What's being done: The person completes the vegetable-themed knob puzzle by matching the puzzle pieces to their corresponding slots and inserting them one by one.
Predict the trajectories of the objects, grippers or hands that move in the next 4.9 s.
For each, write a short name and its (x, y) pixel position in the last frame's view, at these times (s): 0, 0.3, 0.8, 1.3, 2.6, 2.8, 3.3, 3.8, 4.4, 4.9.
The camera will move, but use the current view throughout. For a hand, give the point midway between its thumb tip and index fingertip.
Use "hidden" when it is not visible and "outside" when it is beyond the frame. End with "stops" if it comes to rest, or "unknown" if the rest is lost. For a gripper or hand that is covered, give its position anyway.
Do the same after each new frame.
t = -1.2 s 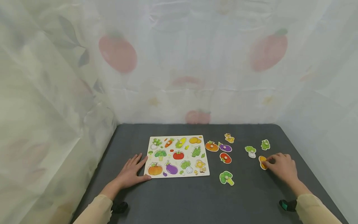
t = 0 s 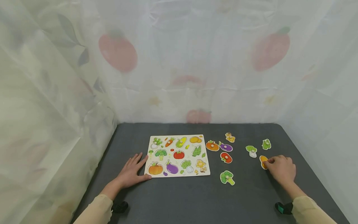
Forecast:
yellow-orange potato puzzle piece: (264, 162) (261, 156) (236, 144) (210, 137) (196, 140) stops
right hand: (264, 165) (262, 159) (236, 145) (207, 138) (193, 139) (192, 139) (192, 139) (192, 139) (193, 140) (201, 133)

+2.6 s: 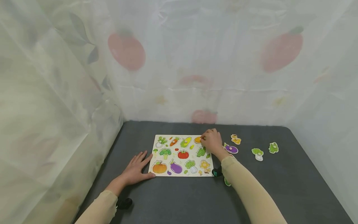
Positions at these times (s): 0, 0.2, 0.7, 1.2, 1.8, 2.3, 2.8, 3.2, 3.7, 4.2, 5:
right hand: (197, 139) (197, 139) (197, 139) (196, 140) (197, 140) (205, 133) (214, 141) (222, 151) (225, 168) (227, 180) (228, 182)

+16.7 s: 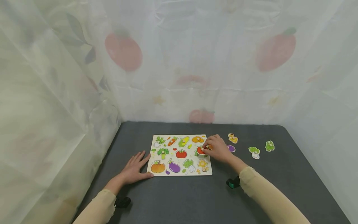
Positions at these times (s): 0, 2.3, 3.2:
red tomato puzzle piece: (202, 151) (181, 154) hidden
right hand: (199, 151) (177, 154) unknown

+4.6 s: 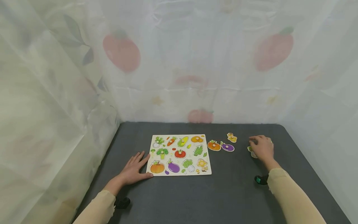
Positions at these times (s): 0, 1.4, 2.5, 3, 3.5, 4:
green pea pod puzzle piece: hidden (268, 145) (268, 145) (265, 141) (245, 137) (222, 140)
right hand: (248, 140) (270, 145) (270, 145) (266, 142) (244, 138) (220, 141)

